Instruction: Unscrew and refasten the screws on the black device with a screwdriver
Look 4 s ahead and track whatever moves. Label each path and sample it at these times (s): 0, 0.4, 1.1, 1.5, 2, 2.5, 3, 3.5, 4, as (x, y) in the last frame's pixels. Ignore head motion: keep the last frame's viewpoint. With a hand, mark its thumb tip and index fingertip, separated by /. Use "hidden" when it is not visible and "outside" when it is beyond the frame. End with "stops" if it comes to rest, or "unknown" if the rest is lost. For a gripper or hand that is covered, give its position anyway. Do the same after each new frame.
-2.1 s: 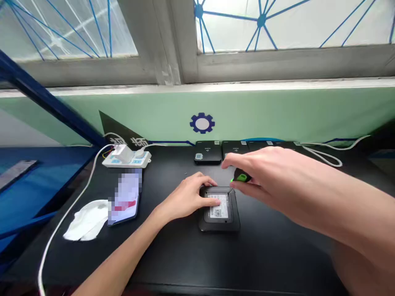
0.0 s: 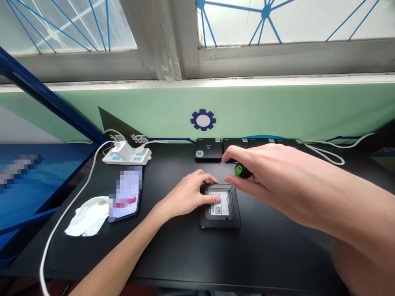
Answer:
right hand: (228, 181)/(236, 173) (229, 181)/(237, 172) (229, 182)/(237, 171) (230, 184)/(237, 173) (228, 180)/(235, 169) (232, 179)/(240, 172) (243, 186)/(224, 166) (228, 180)/(240, 176) (235, 177)/(244, 173)

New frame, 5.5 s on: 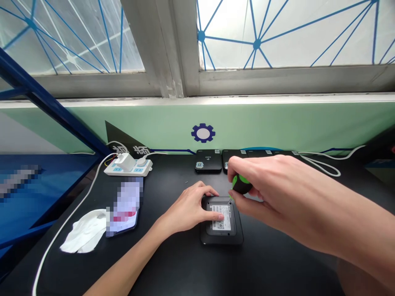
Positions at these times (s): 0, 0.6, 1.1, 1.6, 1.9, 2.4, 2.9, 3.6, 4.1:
green and black screwdriver: (239, 186) (218, 191) (218, 192) (218, 189) (218, 187) (213, 187) (209, 182) (218, 180) (227, 179)
right hand: (237, 190)/(257, 196) (215, 195)/(232, 203) (215, 196)/(231, 203) (215, 193)/(232, 200) (215, 191)/(232, 196) (211, 193)/(216, 196) (201, 188)/(214, 192) (210, 180)/(226, 189) (216, 179)/(241, 190)

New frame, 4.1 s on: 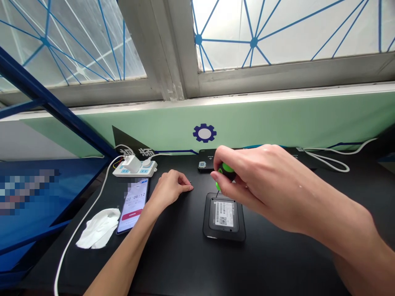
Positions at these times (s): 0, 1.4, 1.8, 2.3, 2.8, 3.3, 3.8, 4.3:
green and black screwdriver: (223, 175) (223, 179) (226, 177) (225, 177) (241, 155) stops
tiny metal screw: (192, 188) (188, 188) (190, 192) (205, 190) (211, 186) stops
left hand: (191, 187)/(189, 190) (190, 187)/(186, 189) (191, 192)/(189, 193) (206, 188)/(203, 193) (217, 189)/(210, 184) (217, 191)/(210, 186) stops
right hand: (214, 175)/(237, 185) (215, 176)/(238, 185) (217, 175)/(240, 185) (219, 173)/(232, 182) (243, 148)/(244, 159) (248, 144)/(248, 158) (250, 142)/(248, 157) (248, 145)/(249, 159)

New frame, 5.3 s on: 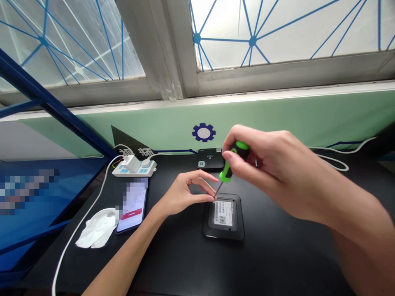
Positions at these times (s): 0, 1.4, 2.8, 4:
green and black screwdriver: (231, 164) (212, 176) (211, 177) (208, 178)
left hand: (217, 201)/(216, 183) (215, 198)/(211, 195) (219, 230)/(221, 199) (219, 231)/(222, 197)
right hand: (228, 156)/(233, 164) (208, 178)/(228, 185) (194, 171)/(215, 178) (210, 188)/(204, 184)

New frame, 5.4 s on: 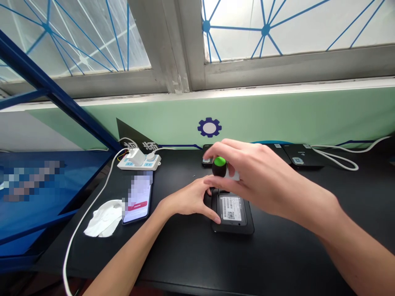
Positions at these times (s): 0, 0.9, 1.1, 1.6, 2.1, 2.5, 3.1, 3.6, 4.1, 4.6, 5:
right hand: (209, 179)/(210, 165) (210, 176)/(211, 166) (217, 175)/(205, 170) (215, 179)/(208, 174) (215, 179)/(211, 174) (220, 181)/(209, 176) (221, 181)/(212, 177) (216, 180)/(215, 176) (218, 182)/(217, 179) (219, 180)/(213, 178) (219, 180)/(210, 174)

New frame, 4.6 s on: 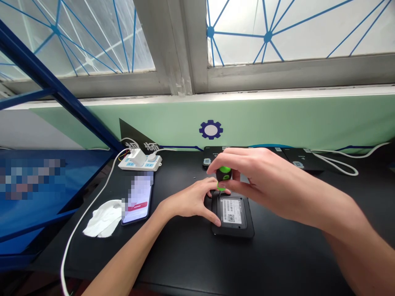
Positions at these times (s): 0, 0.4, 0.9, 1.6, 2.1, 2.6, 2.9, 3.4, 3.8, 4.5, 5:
right hand: (222, 182)/(215, 180) (221, 182)/(213, 176) (224, 182)/(214, 176) (216, 182)/(215, 174) (215, 181)/(220, 174) (213, 178)/(220, 171) (223, 178)/(217, 177) (219, 181)/(214, 172) (224, 182)/(216, 178) (227, 182)/(212, 175) (224, 178)/(209, 171)

